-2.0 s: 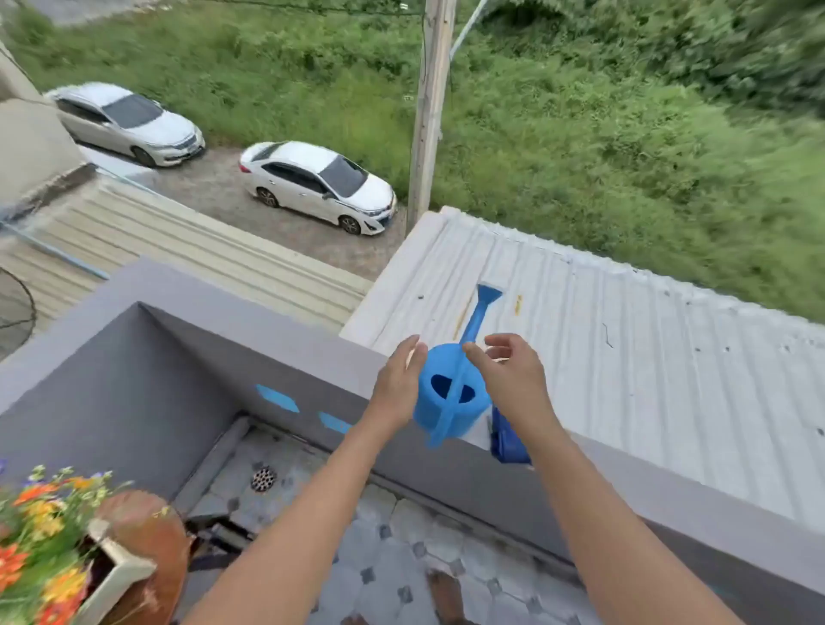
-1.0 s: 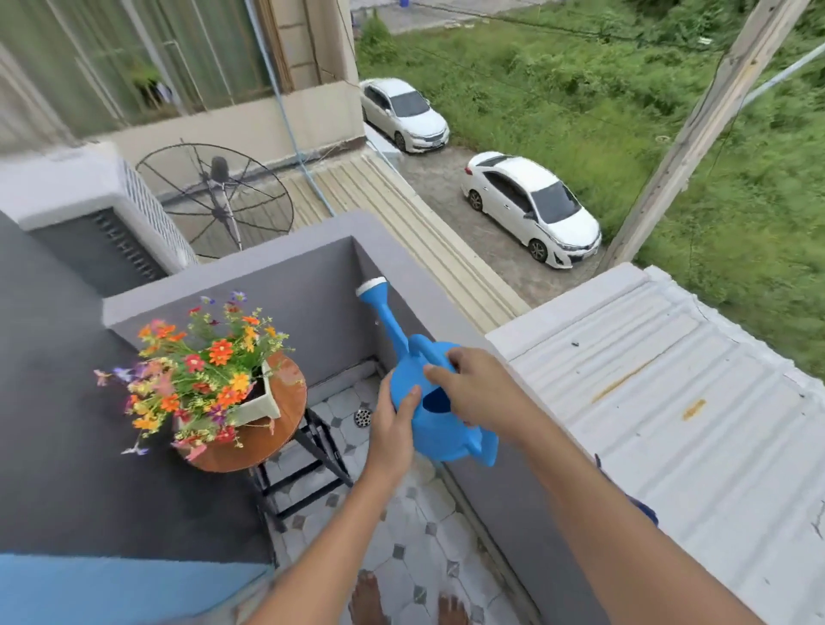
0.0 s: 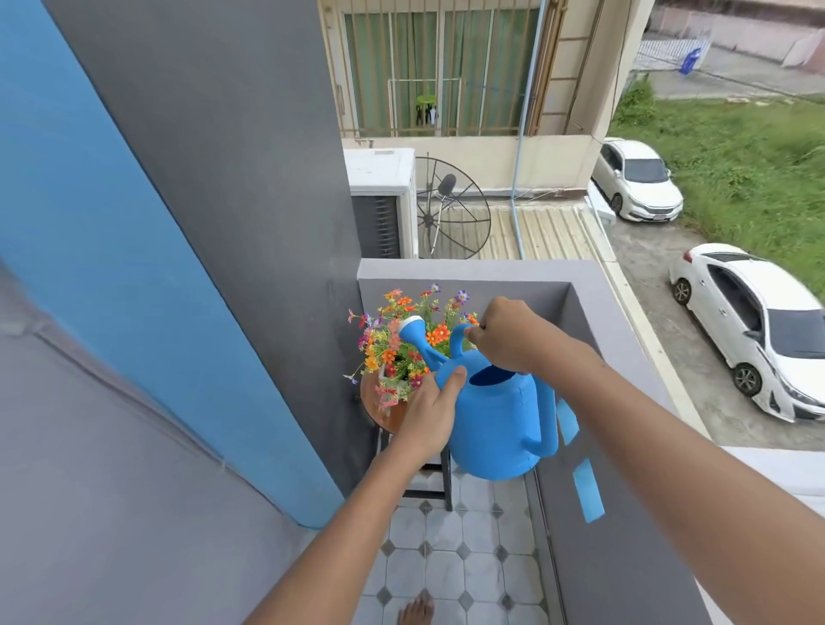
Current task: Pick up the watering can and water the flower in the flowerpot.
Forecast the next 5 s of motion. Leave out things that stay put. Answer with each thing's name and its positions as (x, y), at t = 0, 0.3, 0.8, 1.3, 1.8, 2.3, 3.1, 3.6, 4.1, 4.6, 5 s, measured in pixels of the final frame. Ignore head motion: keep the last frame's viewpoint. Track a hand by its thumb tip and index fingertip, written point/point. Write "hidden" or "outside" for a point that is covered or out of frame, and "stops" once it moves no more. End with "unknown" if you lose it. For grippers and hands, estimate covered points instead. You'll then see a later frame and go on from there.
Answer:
blue watering can: (494, 412) (503, 404) (545, 392) (538, 379) (508, 393) (511, 430) (541, 427) (534, 400) (551, 398) (670, 469) (764, 561)
left hand: (461, 364)/(467, 375) (472, 351)/(476, 372) (520, 334)/(523, 363) (513, 331)/(517, 357) (479, 342)/(489, 363) (477, 380)/(490, 393) (515, 373)/(521, 389) (520, 347)/(515, 360) (556, 348)/(554, 347) (696, 433)/(697, 432) (781, 511)/(775, 520)
right hand: (472, 327)/(498, 336) (474, 315)/(496, 324) (526, 304)/(546, 316) (518, 293)/(548, 303) (480, 305)/(511, 315) (471, 341)/(501, 351) (523, 336)/(538, 347) (533, 318)/(556, 339) (582, 337)/(586, 360) (734, 443)/(713, 452) outside/(800, 539)

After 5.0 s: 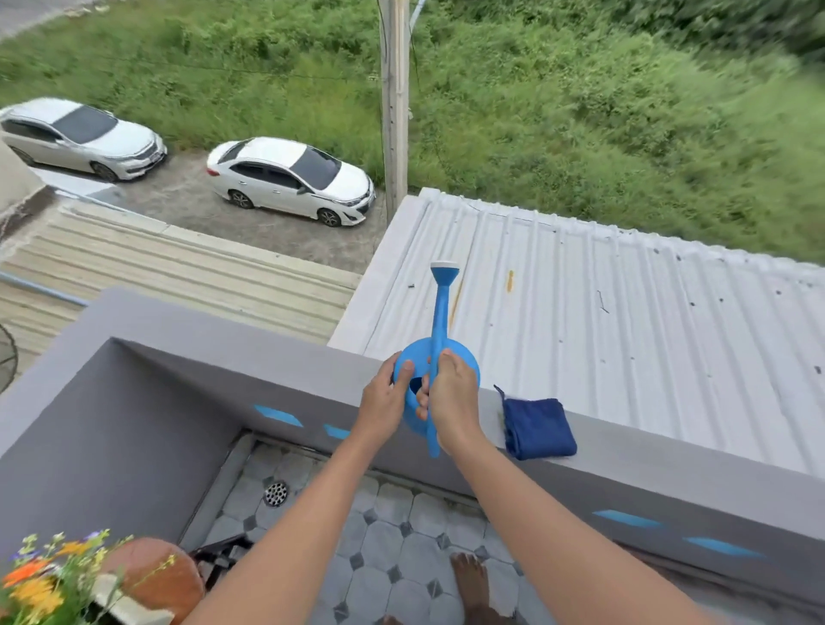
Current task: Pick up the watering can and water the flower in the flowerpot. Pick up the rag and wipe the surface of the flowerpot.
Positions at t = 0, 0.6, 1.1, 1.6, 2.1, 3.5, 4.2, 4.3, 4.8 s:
dark blue rag: (538, 428) (538, 428) (551, 423) (546, 435) (392, 507) (134, 516) (45, 512) (36, 446) (11, 497)
white flowerpot with colorful flowers: (77, 595) (77, 595) (77, 595) (77, 595) (77, 595) (46, 614) outside outside outside
left hand: (411, 360)/(415, 360) (413, 350)/(404, 339) (554, 424)/(546, 414) (535, 441)/(540, 419) (350, 512)/(345, 505) outside outside outside/(13, 583) outside
right hand: (445, 357)/(432, 372) (461, 350)/(450, 359) (570, 435)/(551, 419) (541, 457)/(537, 425) (388, 513)/(379, 495) (132, 518)/(132, 516) (49, 534)/(37, 541) (46, 463)/(35, 471) (45, 543)/(2, 514)

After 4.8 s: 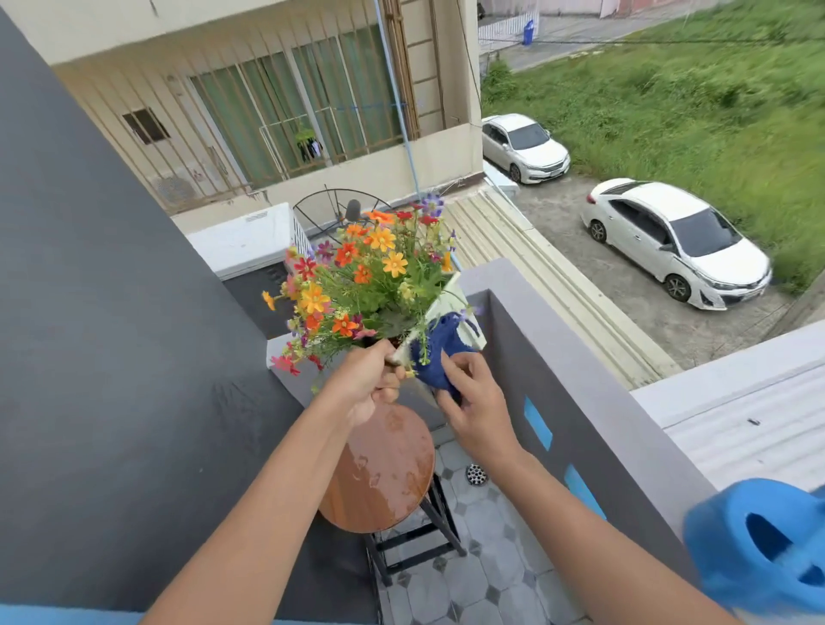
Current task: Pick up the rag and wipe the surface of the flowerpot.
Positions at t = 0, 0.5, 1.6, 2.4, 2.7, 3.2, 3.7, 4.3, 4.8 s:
dark blue rag: (442, 349) (440, 332) (485, 309) (457, 300) (505, 266) (452, 343) (515, 253) (506, 313) (488, 310)
white flowerpot with colorful flowers: (384, 309) (384, 295) (389, 290) (390, 267) (402, 277) (395, 264) (406, 272) (418, 285) (423, 275)
left hand: (391, 355)/(390, 359) (390, 339)/(386, 341) (401, 342)/(398, 345) (403, 322)/(403, 326) (415, 333)/(410, 338) (395, 320)/(392, 324) (366, 315)/(359, 316) (369, 308)/(362, 331) (404, 340)/(423, 386)
right hand: (440, 385)/(434, 355) (450, 371)/(435, 341) (482, 311)/(481, 313) (452, 322)/(460, 287) (503, 272)/(503, 264) (453, 377)/(451, 339) (522, 249)/(524, 266) (480, 288)/(496, 290) (477, 302)/(491, 302)

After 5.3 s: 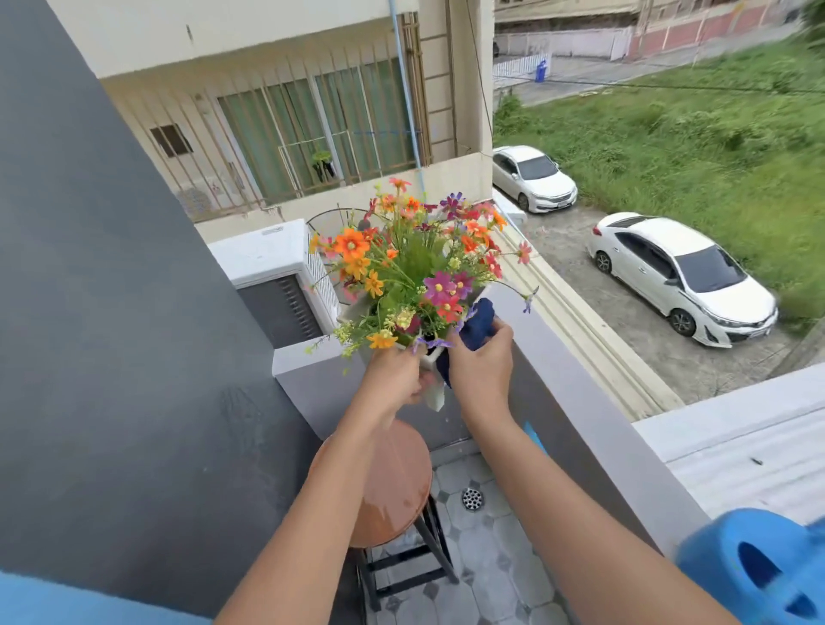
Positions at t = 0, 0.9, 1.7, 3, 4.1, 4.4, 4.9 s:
dark blue rag: (470, 332) (488, 290) (456, 320) (504, 328) (481, 324) (464, 318) (472, 298)
white flowerpot with colorful flowers: (412, 299) (388, 293) (386, 286) (418, 304) (413, 297) (396, 293) (389, 296)
left hand: (418, 348)/(428, 365) (407, 347)/(409, 360) (402, 336)/(406, 345) (367, 346)/(370, 354) (421, 326)/(442, 335) (406, 340)/(419, 362) (400, 346)/(414, 358)
right hand: (449, 328)/(475, 321) (476, 301)/(489, 275) (446, 332)/(460, 297) (493, 285)/(495, 310) (462, 317)/(475, 326) (446, 315)/(459, 311) (463, 307)/(460, 303)

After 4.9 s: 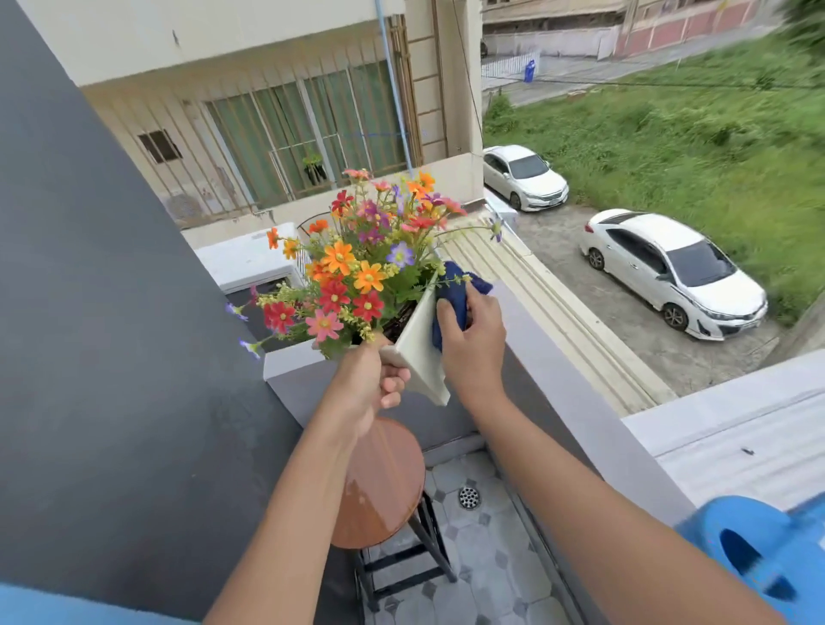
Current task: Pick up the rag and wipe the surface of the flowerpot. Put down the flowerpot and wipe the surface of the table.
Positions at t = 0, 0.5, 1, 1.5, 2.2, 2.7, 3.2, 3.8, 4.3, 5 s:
dark blue rag: (454, 296) (452, 321) (385, 362) (363, 330) (338, 502) (353, 431) (344, 415) (337, 419) (362, 481) (394, 458)
white flowerpot with colorful flowers: (371, 296) (363, 304) (323, 315) (296, 329) (280, 341) (272, 349) (275, 352) (280, 355) (281, 354) (302, 361)
left hand: (383, 346)/(397, 358) (380, 359)/(395, 369) (342, 369)/(353, 370) (312, 376)/(323, 372) (287, 380)/(298, 372) (280, 381)/(289, 375) (278, 382)/(287, 377) (279, 383)/(288, 378) (282, 384)/(292, 380) (300, 393)/(310, 387)
right hand: (445, 305)/(442, 302) (446, 332)/(459, 304) (380, 373)/(383, 353) (359, 336)/(359, 329) (351, 526)/(329, 515) (364, 451)/(349, 436) (353, 428)/(338, 414) (347, 433)/(334, 422) (378, 498)/(356, 488) (404, 485)/(391, 463)

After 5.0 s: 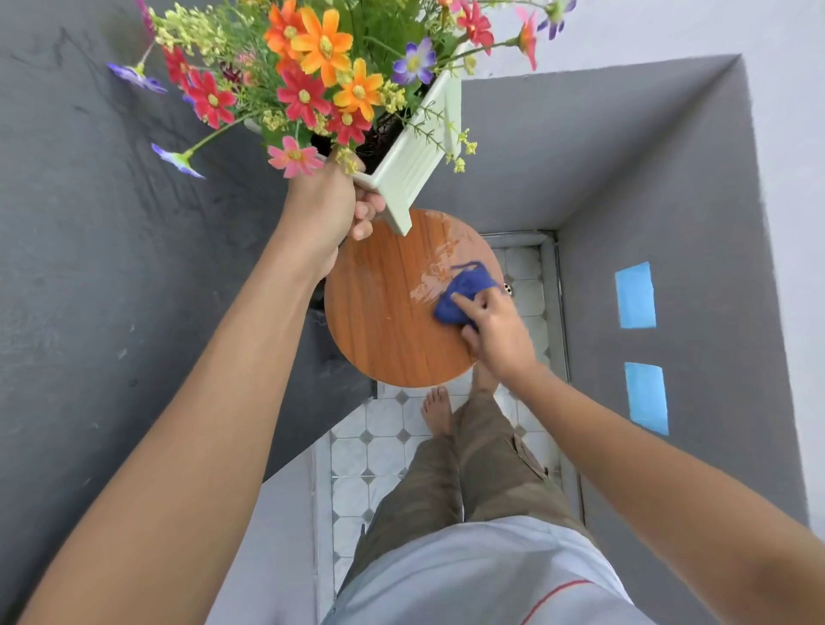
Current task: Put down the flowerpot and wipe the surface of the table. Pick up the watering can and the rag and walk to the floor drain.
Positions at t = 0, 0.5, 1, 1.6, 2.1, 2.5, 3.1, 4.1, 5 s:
dark blue rag: (465, 292) (454, 367) (434, 341) (385, 311) (365, 287) (400, 197) (437, 251) (484, 350) (765, 433)
white flowerpot with colorful flowers: (348, 103) (351, 60) (327, 39) (295, 9) (292, 11) (288, 38) (303, 115) (400, 275) (418, 313)
left hand: (340, 181)/(361, 175) (336, 140)/(360, 130) (317, 122)/(338, 113) (299, 86)/(317, 85) (304, 96)/(321, 96) (298, 110)/(315, 110) (318, 194)/(338, 187) (410, 365)/(425, 355) (679, 408)/(629, 388)
right hand: (471, 333)/(459, 299) (473, 408)/(453, 391) (453, 375)/(425, 354) (396, 337)/(372, 322) (375, 316)/(354, 299) (399, 224)/(388, 205) (442, 285)/(430, 258) (493, 386)/(476, 360) (778, 454)/(792, 406)

